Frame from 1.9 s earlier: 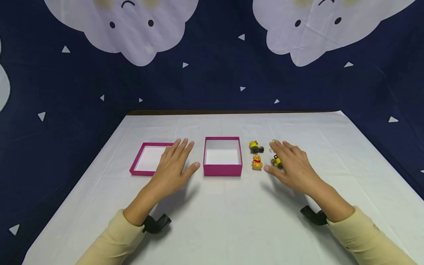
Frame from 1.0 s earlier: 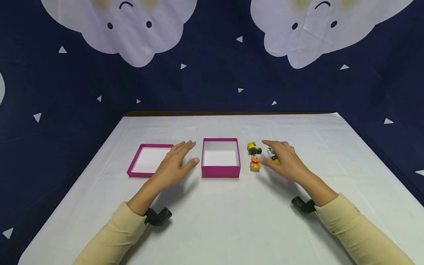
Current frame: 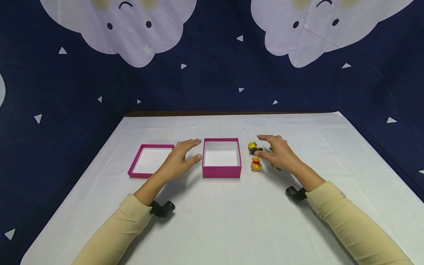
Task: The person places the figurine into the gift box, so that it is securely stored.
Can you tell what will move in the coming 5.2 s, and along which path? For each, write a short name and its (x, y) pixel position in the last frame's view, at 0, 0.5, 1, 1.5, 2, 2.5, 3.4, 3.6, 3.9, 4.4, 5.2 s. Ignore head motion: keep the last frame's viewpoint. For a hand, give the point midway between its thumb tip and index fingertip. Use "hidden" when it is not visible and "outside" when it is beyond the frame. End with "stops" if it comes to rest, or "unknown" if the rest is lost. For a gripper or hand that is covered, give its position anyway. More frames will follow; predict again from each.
yellow and black minion keychain: (254, 148) (254, 148) (254, 148) (254, 148) (253, 148) (251, 148) (249, 141) (247, 139) (243, 136) (229, 139) (215, 142)
right hand: (257, 145) (256, 143) (254, 143) (254, 145) (254, 147) (251, 146) (249, 140) (246, 138) (242, 135) (229, 137) (215, 141)

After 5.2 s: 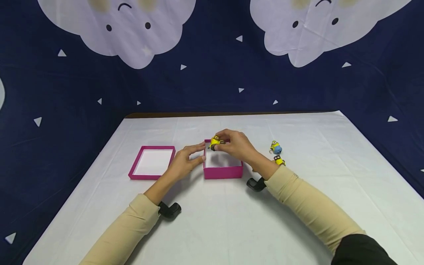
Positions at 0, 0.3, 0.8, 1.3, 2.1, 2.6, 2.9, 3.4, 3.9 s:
yellow and black minion keychain: (216, 143) (214, 145) (213, 149) (212, 155) (212, 162) stops
right hand: (215, 142) (214, 144) (213, 148) (213, 154) (213, 164) stops

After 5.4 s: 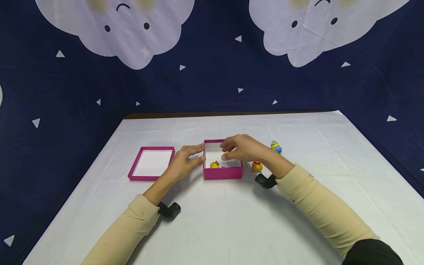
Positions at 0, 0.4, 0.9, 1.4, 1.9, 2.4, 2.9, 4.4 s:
Winnie the Pooh figurine: (257, 166) (257, 166) (257, 166) (257, 166) (257, 165) (257, 165) (258, 166) (236, 151)
right hand: (222, 154) (234, 150) (251, 155) (256, 162) (258, 164) (258, 164) (258, 164) (236, 151)

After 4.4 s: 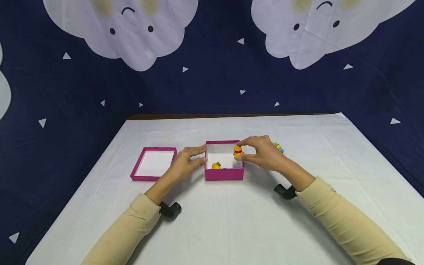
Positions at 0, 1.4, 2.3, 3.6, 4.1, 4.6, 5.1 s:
Winnie the Pooh figurine: (238, 152) (228, 163) (230, 164) stops
right hand: (238, 152) (227, 163) (231, 166) (230, 164) (239, 156) (260, 153) (273, 160)

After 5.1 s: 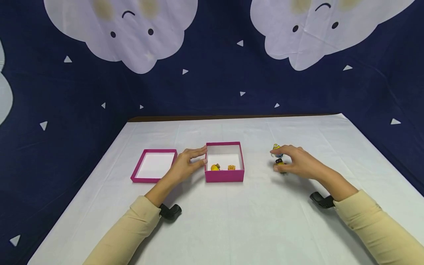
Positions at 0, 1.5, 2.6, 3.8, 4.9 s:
yellow and brown minion keychain with goggles: (281, 166) (281, 166) (269, 159) (224, 151) (215, 155)
right hand: (273, 161) (282, 166) (269, 159) (225, 151) (215, 156)

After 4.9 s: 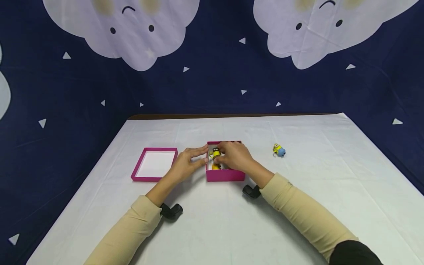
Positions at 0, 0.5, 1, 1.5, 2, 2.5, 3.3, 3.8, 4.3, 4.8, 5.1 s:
right hand: (216, 155) (216, 156) (215, 158) (216, 161) (217, 161) (220, 156) (252, 146) (271, 143) (278, 145) stops

